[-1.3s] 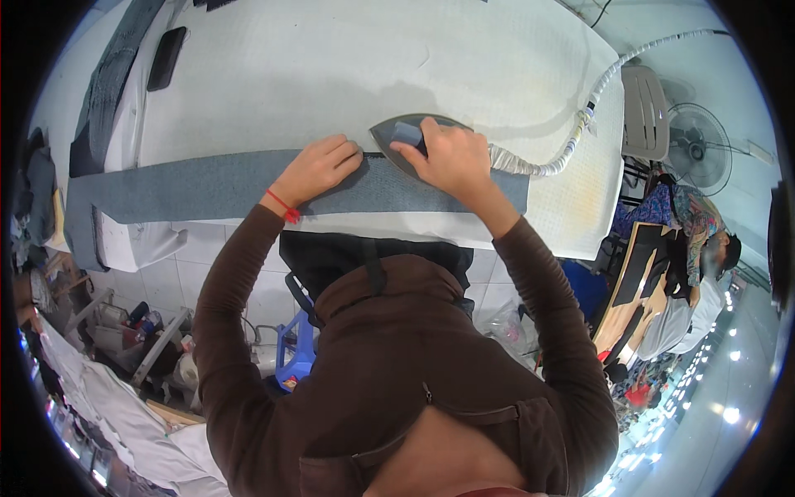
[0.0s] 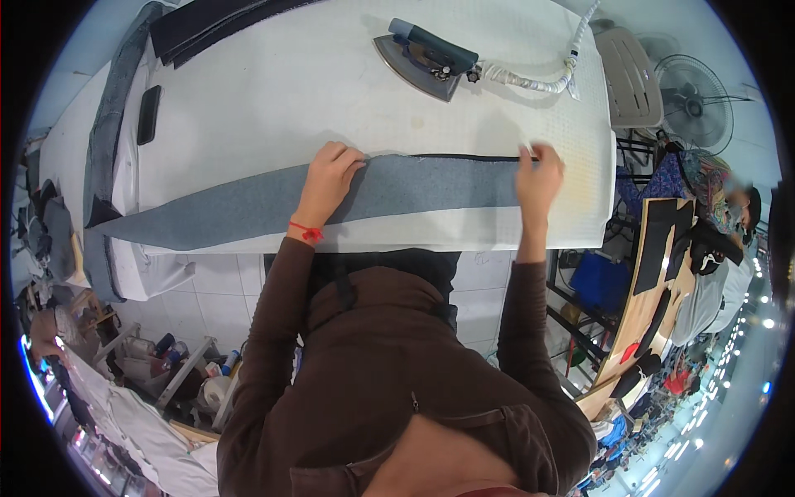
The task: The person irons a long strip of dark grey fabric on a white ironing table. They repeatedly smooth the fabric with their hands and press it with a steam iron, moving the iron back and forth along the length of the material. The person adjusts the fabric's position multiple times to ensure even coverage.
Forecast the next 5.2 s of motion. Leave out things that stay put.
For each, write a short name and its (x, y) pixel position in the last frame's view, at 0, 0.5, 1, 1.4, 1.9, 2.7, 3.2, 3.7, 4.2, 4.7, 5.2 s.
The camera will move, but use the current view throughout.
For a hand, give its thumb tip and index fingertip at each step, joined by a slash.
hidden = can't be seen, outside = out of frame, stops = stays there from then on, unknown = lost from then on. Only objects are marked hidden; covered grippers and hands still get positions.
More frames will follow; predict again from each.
steam iron: (425, 60) (421, 64) (417, 149) (446, 148) (437, 159) (420, 161) (409, 161) (392, 162) (377, 161) (363, 160) (358, 162)
long grey fabric strip: (348, 191) (330, 195) (337, 197) (339, 191) (346, 193) (333, 194) (323, 198) (314, 199) (302, 202) (290, 202) (282, 202)
left hand: (361, 164)/(361, 159) (352, 167)/(360, 161) (354, 173)/(359, 165) (383, 169)/(388, 161) (377, 174)/(387, 162) (352, 173)/(364, 158) (323, 181)/(333, 166) (318, 179)/(327, 164) (299, 183)/(307, 168) (287, 183)/(291, 169) (276, 178)/(274, 170)
right hand: (520, 146)/(531, 142) (397, 38)/(425, 41) (406, 133)/(432, 132) (437, 131)/(464, 136) (414, 150)/(449, 151) (392, 155)/(430, 156) (381, 157)/(416, 154) (363, 163)/(402, 160) (350, 166)/(386, 160) (332, 166)/(371, 159) (325, 169)/(361, 159)

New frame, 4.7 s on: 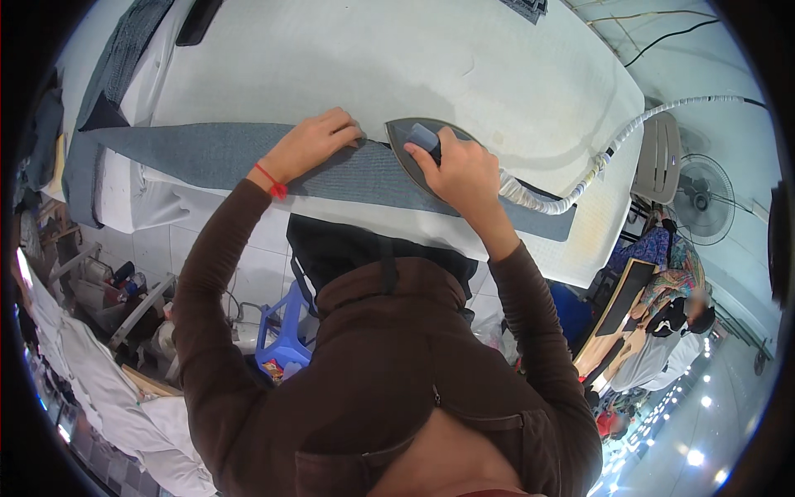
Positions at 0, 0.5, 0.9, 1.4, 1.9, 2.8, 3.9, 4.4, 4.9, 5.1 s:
steam iron: (431, 152) (426, 152) (425, 155) (408, 149) (403, 148) (399, 109) (452, 17) (452, 17) (444, 27) (456, 95)
long grey fabric strip: (342, 168) (331, 164) (327, 166) (320, 167) (315, 168) (325, 168) (439, 179) (403, 166) (382, 165) (377, 165)
left hand: (345, 146)/(355, 134) (331, 136)/(334, 127) (330, 141)/(334, 132) (320, 144)/(329, 134) (316, 138)/(316, 128) (292, 139)/(303, 132) (363, 137)/(363, 128) (360, 131)/(358, 122) (371, 135)/(369, 129) (372, 136)/(370, 130)
right hand: (409, 149)/(447, 157) (400, 149)/(439, 153) (398, 150)/(437, 156) (382, 148)/(423, 151) (375, 148)/(415, 150) (377, 82)/(414, 92) (604, 228)/(603, 234) (501, 76)/(525, 60) outside/(455, 10) (451, 66)/(474, 79)

